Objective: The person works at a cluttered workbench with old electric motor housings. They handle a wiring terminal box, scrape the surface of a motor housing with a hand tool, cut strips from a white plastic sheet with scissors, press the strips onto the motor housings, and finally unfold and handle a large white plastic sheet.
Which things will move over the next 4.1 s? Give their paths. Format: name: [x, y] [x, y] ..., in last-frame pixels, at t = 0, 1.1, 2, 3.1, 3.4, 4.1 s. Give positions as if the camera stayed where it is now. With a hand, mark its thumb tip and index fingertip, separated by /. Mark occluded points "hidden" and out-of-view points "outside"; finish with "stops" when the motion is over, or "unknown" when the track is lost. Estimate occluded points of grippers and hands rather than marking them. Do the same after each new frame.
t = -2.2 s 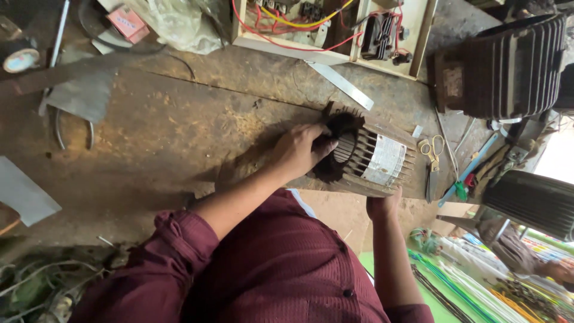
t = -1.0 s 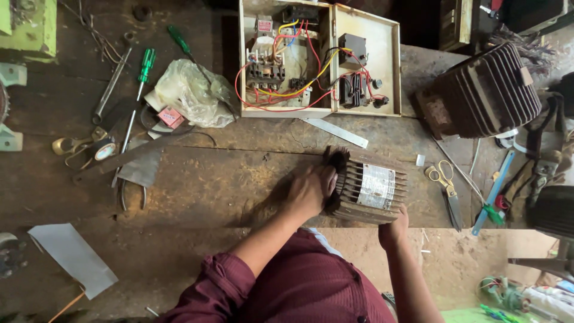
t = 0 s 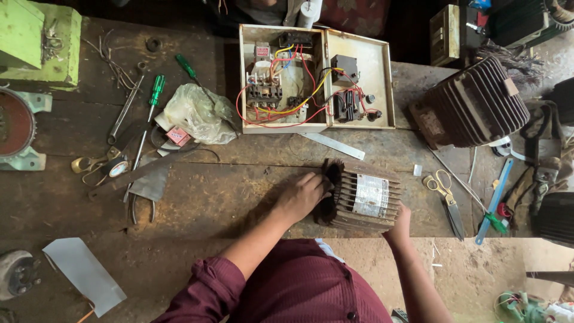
brass-handled scissors: [447, 197] [447, 197] [447, 197] [456, 166] [405, 188] [460, 211]
white plastic strip: hidden hidden [317, 187] [363, 238] [363, 221] [426, 207]
left hand: [325, 191]/[325, 187] [330, 193]/[329, 186] [309, 189]/[304, 186] [368, 219]/[366, 204] [380, 211]/[376, 210] [436, 211]/[418, 201]
right hand: [374, 206]/[377, 201] [372, 218]/[370, 208] [376, 210]/[374, 200] [455, 166]/[458, 164] [415, 202]/[407, 191] [452, 234]/[443, 225]

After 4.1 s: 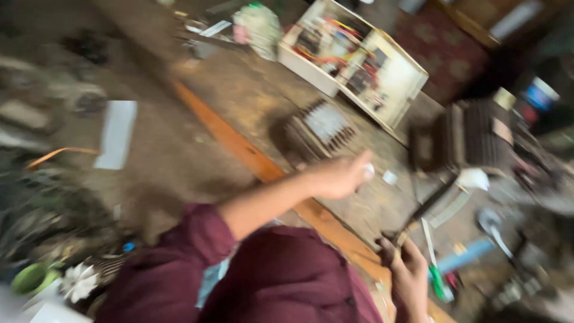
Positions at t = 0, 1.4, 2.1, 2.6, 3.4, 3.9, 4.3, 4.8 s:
brass-handled scissors: [405, 230] [387, 237] [407, 239] [406, 241] [405, 241] [404, 238] [407, 237] [402, 241]
white plastic strip: [368, 170] [386, 184] [375, 173] [411, 157] [447, 162] [451, 156] stops
left hand: [371, 173]/[365, 165] [397, 195]/[392, 192] [392, 166]/[388, 161] [402, 171]/[403, 171] [425, 180]/[439, 156] [431, 177]/[445, 153] stops
right hand: [385, 247]/[383, 238] [363, 269]/[371, 266] [386, 262]/[384, 266] [383, 261]/[381, 267] [392, 279]/[373, 258] [380, 267]/[374, 258] [382, 266]/[378, 258] [374, 263]/[378, 264]

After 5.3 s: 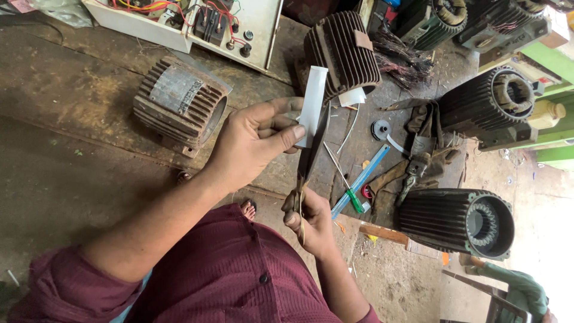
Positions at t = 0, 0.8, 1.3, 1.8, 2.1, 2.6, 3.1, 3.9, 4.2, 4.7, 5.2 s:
brass-handled scissors: [301, 184] [311, 180] [311, 183] [315, 181] [319, 182] [316, 183] [314, 186] [333, 180] [346, 167] [346, 177] [346, 177]
white plastic strip: [312, 106] [321, 127] [324, 125] [326, 132] [326, 142] [323, 138] [323, 137] [272, 152] [272, 163] [282, 178] [265, 179]
left hand: [300, 133]/[307, 103] [307, 149]/[313, 122] [310, 149]/[319, 120] [313, 155]/[321, 125] [315, 161]/[323, 136] [311, 158]/[319, 132] [312, 158]/[318, 131] [259, 153]/[263, 130] [269, 171]/[279, 155] [270, 178]/[273, 167] [260, 176]/[263, 166]
right hand: [286, 220]/[289, 210] [294, 214]/[293, 204] [292, 213]/[295, 211] [298, 212]/[298, 207] [306, 212]/[303, 205] [299, 214]/[301, 212] [296, 215]/[299, 215] [326, 198]/[333, 202] [328, 189]/[334, 177] [287, 188]/[294, 178] [268, 193]/[272, 181]

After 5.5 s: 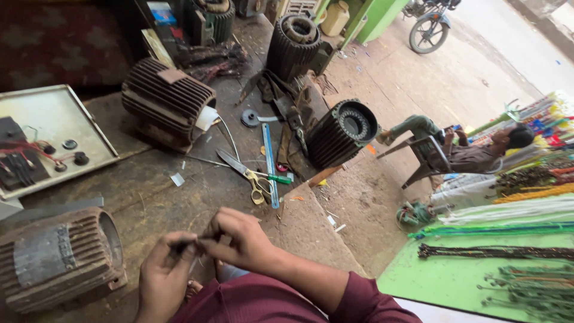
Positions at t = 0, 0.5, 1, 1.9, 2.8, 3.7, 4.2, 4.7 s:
brass-handled scissors: [250, 176] [250, 176] [249, 175] [238, 169] [225, 217] [225, 188] stops
white plastic strip: [196, 244] [204, 258] [194, 241] [183, 221] [183, 219] [170, 218] [166, 212] [128, 239]
left hand: [194, 244]/[193, 234] [198, 247]/[198, 242] [198, 212]/[200, 207] [198, 238]/[199, 219] [199, 237]/[200, 222] [192, 231]/[199, 218] [162, 213]/[150, 205] [85, 266]/[61, 259]
right hand: [204, 247]/[211, 239] [211, 253]/[211, 244] [243, 206]/[236, 192] [245, 188]/[240, 180] [214, 217]/[210, 208] [211, 185]/[217, 174] [186, 221]/[170, 202] [134, 246]/[121, 235]

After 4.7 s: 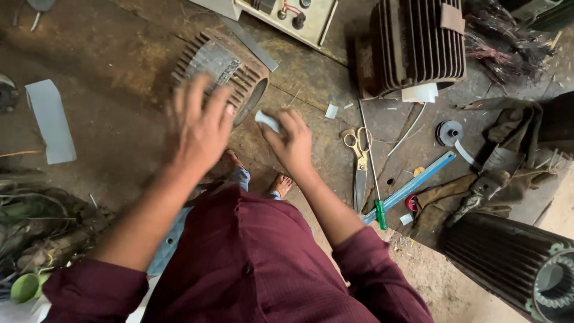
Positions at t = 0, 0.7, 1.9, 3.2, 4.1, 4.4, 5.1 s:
small finned motor housing with silver nameplate: [221, 74] [225, 75] [224, 75] [227, 86] [237, 94] [243, 100] [236, 95]
white plastic strip: [267, 121] [256, 114] [255, 112] hidden hidden hidden hidden
left hand: [230, 109]/[226, 88] [230, 112]/[219, 71] [230, 109]/[221, 70] [178, 78]/[177, 71] [224, 100]/[226, 96] [227, 101]/[226, 94] [209, 102]/[216, 93]
right hand: [265, 130]/[268, 114] [251, 112]/[254, 106] [251, 114]/[258, 106] [287, 138]/[281, 135] [297, 166]/[302, 159] [306, 175]/[312, 169] [280, 151]/[287, 143]

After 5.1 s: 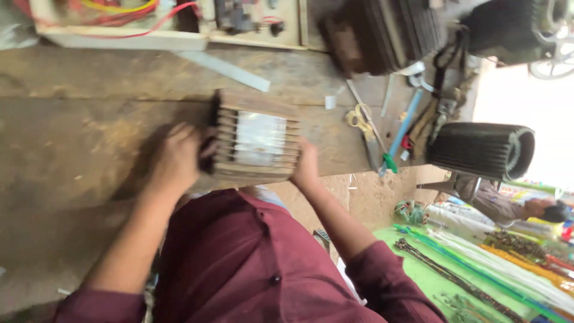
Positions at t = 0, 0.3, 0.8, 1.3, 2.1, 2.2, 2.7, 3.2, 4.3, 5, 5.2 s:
small finned motor housing with silver nameplate: [256, 137] [253, 137] [256, 141] [330, 131] [330, 131] [330, 131] [330, 131] [330, 131] [330, 131] [330, 131] [265, 147]
brass-handled scissors: [366, 130] [366, 130] [366, 130] [366, 130] [366, 130] [366, 130] [366, 130] [366, 130] [369, 123] [407, 119] [407, 119]
white plastic strip: hidden hidden [173, 132] [262, 92] [407, 27] [416, 4] outside outside [283, 89] [176, 103] [186, 83]
large dark brown finned motor housing: [381, 34] [381, 34] [381, 34] [381, 34] [381, 34] [381, 34] [386, 17] [387, 33] [466, 33] stops
red pen: hidden hidden hidden hidden hidden hidden [371, 77] [397, 114] [355, 133] [334, 100] [288, 69]
long green-handled screwdriver: [372, 127] [372, 127] [372, 127] [372, 127] [372, 127] [372, 127] [372, 127] [372, 127] [372, 128] [409, 130] [409, 130]
left hand: [204, 147]/[207, 135] [194, 147]/[195, 133] [177, 131]/[164, 105] [91, 140]/[75, 137] [382, 27]/[384, 14] [392, 9]/outside outside [389, 1]/outside [268, 92]/[270, 92] [202, 115]/[163, 113] [217, 99]/[177, 95]
right hand: [283, 152]/[285, 142] [267, 145]/[268, 134] [266, 152]/[257, 137] [377, 72]/[389, 65] [379, 68]/[387, 58] [384, 66]/[392, 51] [383, 83]/[382, 73] [397, 124]/[401, 122] [354, 134]/[362, 127] [325, 103]/[329, 98] [273, 72]/[286, 76]

